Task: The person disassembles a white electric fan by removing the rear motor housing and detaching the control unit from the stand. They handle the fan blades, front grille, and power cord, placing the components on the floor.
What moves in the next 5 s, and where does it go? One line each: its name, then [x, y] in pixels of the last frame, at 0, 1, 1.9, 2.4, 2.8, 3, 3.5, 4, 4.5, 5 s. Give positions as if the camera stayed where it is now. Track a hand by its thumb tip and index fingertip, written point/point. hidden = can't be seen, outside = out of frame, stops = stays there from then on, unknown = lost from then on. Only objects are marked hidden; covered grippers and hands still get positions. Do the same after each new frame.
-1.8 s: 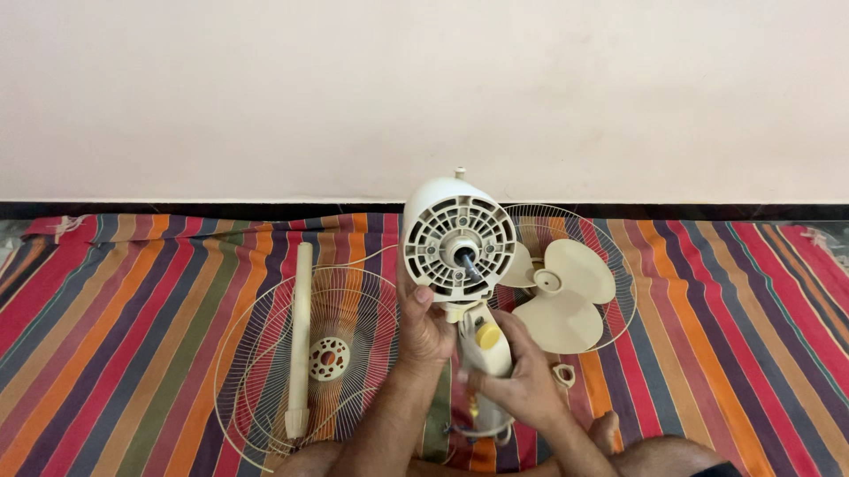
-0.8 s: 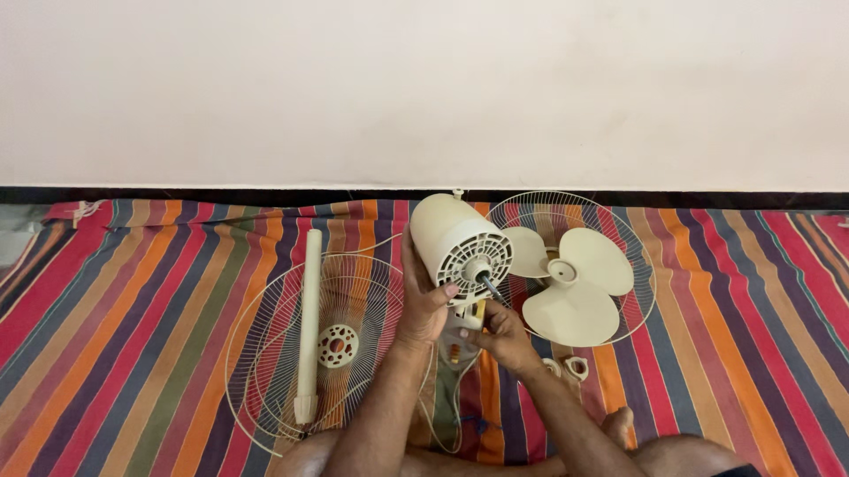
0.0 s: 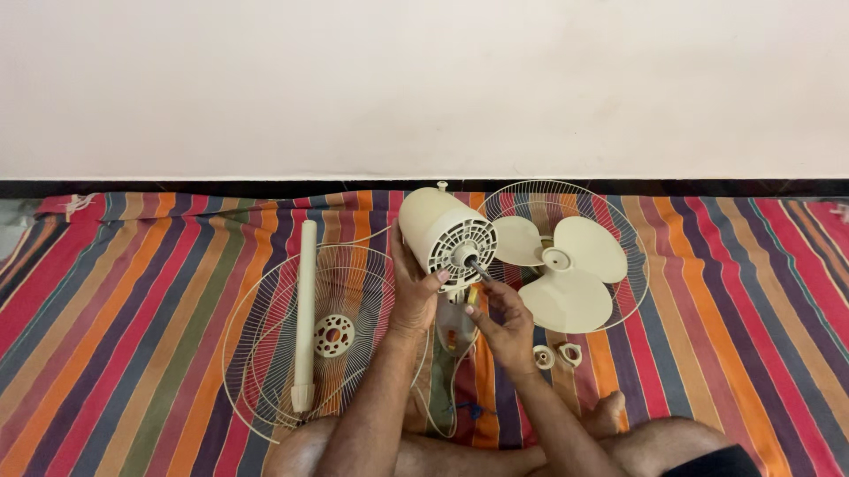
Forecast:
left hand: [446, 274]/[401, 216] [445, 262]/[409, 210] [441, 250]/[406, 206] [440, 252]/[406, 209] [441, 252]/[404, 210] [443, 252]/[405, 214] [440, 253]/[406, 213] [443, 255]/[410, 214] [441, 257]/[415, 213] [443, 260]/[418, 214]
right hand: [469, 308]/[483, 281] [472, 295]/[474, 279] [468, 292]/[473, 272] [469, 289]/[477, 279] [470, 288]/[476, 277] [471, 283]/[474, 288] [469, 289]/[476, 281] [467, 294]/[476, 276] [467, 298]/[475, 279] [454, 313]/[476, 274]

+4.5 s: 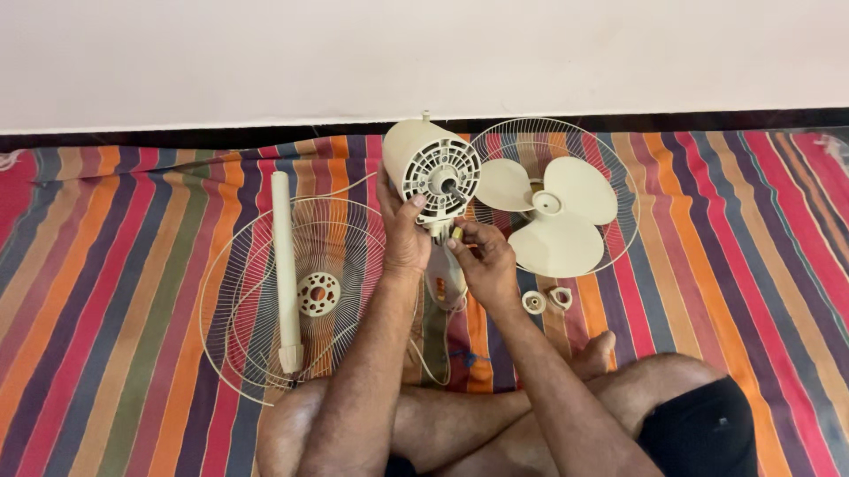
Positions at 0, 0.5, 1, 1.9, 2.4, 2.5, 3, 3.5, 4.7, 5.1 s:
white fan motor with control unit: [435, 203] [436, 203] [446, 198] [439, 229] [434, 230] [435, 230] [437, 223] [441, 227] [443, 242] [462, 248]
left hand: [420, 199]/[389, 153] [421, 202]/[393, 154] [458, 233]/[434, 199] [450, 233]/[447, 220] [439, 225]/[434, 217] [440, 224]/[437, 216] [444, 241]/[439, 229] [444, 255]/[446, 245] [413, 225]/[420, 229] [386, 209]/[413, 215]
right hand: [449, 243]/[456, 223] [436, 259]/[458, 218] [448, 257]/[450, 225] [445, 250]/[444, 239] [453, 264]/[448, 261] [456, 262]/[447, 257] [461, 250]/[450, 252] [463, 249]/[451, 254] [465, 268]/[455, 279] [487, 288]/[472, 294]

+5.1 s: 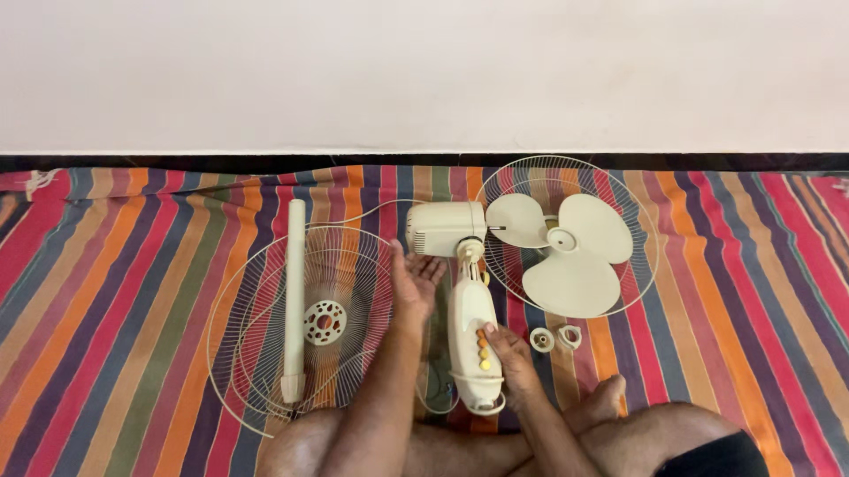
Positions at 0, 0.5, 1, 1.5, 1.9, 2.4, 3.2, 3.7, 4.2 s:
white fan motor with control unit: [467, 285] [444, 272] [447, 264] [446, 266] [446, 266] [446, 266] [426, 259] [416, 259] [444, 274]
left hand: [394, 242]/[420, 248] [390, 229]/[388, 228] [391, 237]/[391, 219] [393, 241]/[400, 220] [394, 242]/[400, 222] [384, 245]/[396, 219] [341, 244]/[370, 217] [332, 248]/[364, 224] [370, 235]/[404, 224]
right hand: [491, 327]/[476, 331] [472, 341]/[472, 316] [466, 311]/[468, 294] [476, 286]/[472, 269] [475, 287]/[471, 272] [476, 284]/[467, 270] [453, 349]/[455, 315] [458, 343]/[453, 315] [475, 352]/[454, 328]

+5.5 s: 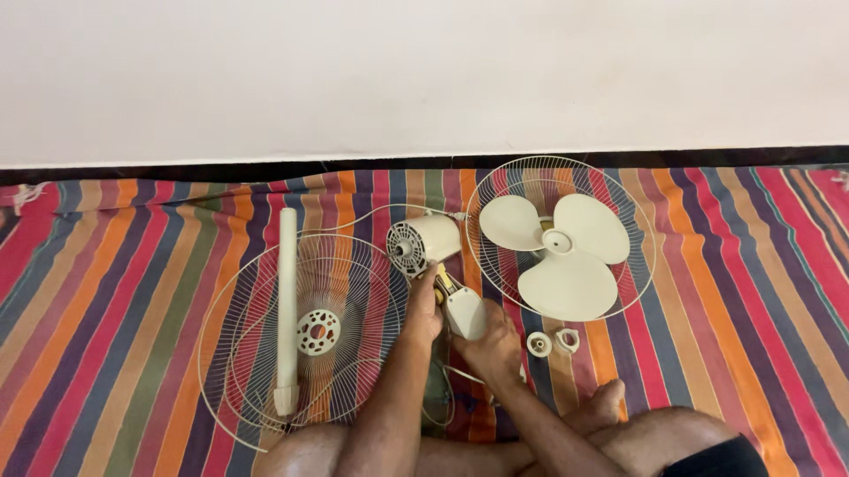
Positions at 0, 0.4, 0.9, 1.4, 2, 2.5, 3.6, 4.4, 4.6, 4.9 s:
white fan motor with control unit: [444, 276] [441, 281] [443, 286] [440, 285] [440, 295] [445, 309] [455, 320] stops
white power cord: [451, 374] [451, 374] [451, 374] [451, 374] [451, 374] [451, 374] [503, 416] [501, 430] [485, 447] [469, 408]
green-handled screwdriver: hidden hidden hidden hidden hidden [493, 332] [509, 331] [520, 315] stops
left hand: [433, 263]/[432, 259] [440, 290]/[440, 294] [440, 293]/[434, 294] [448, 301]/[441, 280] [450, 331]/[447, 309] [459, 359]/[451, 340] [491, 390]/[472, 334] [502, 418]/[475, 418] [479, 429]/[448, 444] [461, 354]/[446, 382]
right hand: [452, 336]/[484, 300] [448, 334]/[482, 303] [446, 342]/[469, 316] [447, 340]/[479, 303] [457, 348]/[470, 312] [493, 345]/[501, 334] [500, 343]/[490, 339] [514, 322]/[501, 323] [512, 324]/[498, 323] [512, 329]/[497, 327]

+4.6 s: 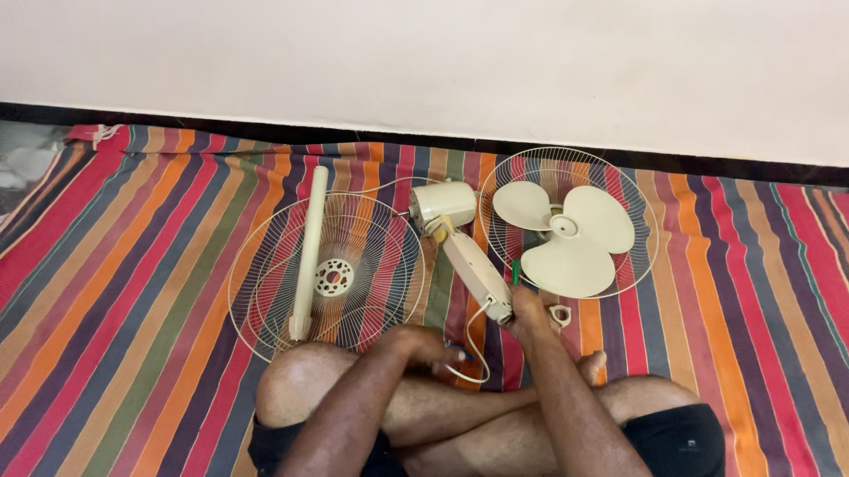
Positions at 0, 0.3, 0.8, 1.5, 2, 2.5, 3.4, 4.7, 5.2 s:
white power cord: [467, 375] [460, 333] [451, 283] [419, 238] [417, 232] [490, 246] [523, 255] [509, 249] [512, 261]
green-handled screwdriver: [515, 278] [514, 279] [514, 281] [498, 300] hidden hidden hidden hidden hidden
left hand: [464, 360]/[436, 374] [455, 291]/[439, 315] [449, 219]/[431, 250] [415, 223]/[422, 209] [442, 238]/[449, 225] [423, 295]/[436, 277] [445, 284]/[438, 292] [417, 304]/[421, 299] [416, 314]/[410, 304]
right hand: [507, 285]/[495, 285] [507, 291]/[493, 289] [507, 292]/[494, 291] [498, 308]/[503, 305] [432, 307]/[427, 295] [489, 264]/[484, 262] [485, 258]/[499, 232] [471, 287]/[466, 285] [493, 286]/[488, 284]

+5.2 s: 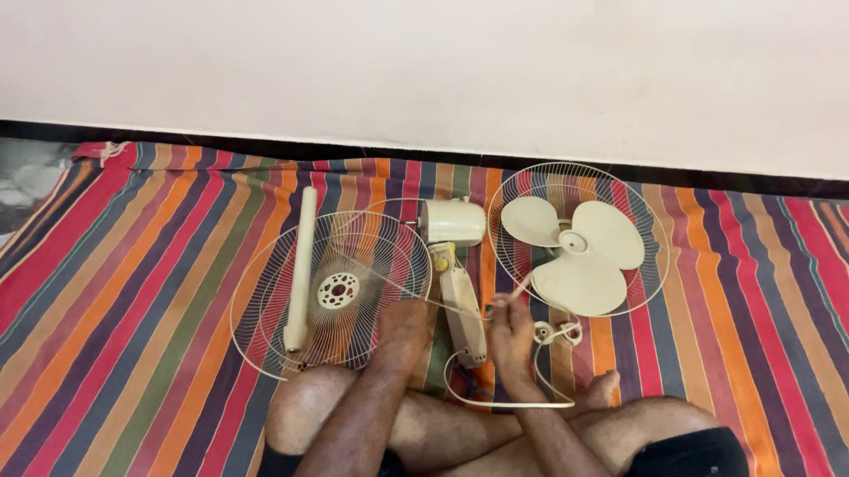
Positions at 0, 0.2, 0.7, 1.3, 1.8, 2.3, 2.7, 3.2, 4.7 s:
white power cord: [521, 285] [549, 287] [687, 235] [663, 189] [507, 239] [517, 220] [521, 142] [479, 145] [393, 188]
left hand: [421, 332]/[414, 321] [422, 340]/[418, 330] [420, 327]/[418, 324] [457, 243]/[458, 241] [457, 213]/[469, 211] [459, 221]/[461, 196] [486, 254]/[466, 211] [420, 205]/[450, 228] [401, 223]/[360, 210]
right hand: [499, 303]/[493, 300] [526, 297]/[519, 292] [664, 229]/[648, 220] [621, 180]/[609, 175] [448, 262]/[451, 235] [492, 201]/[484, 203] [475, 138]/[472, 131] [490, 123]/[488, 131] [445, 273]/[457, 266]

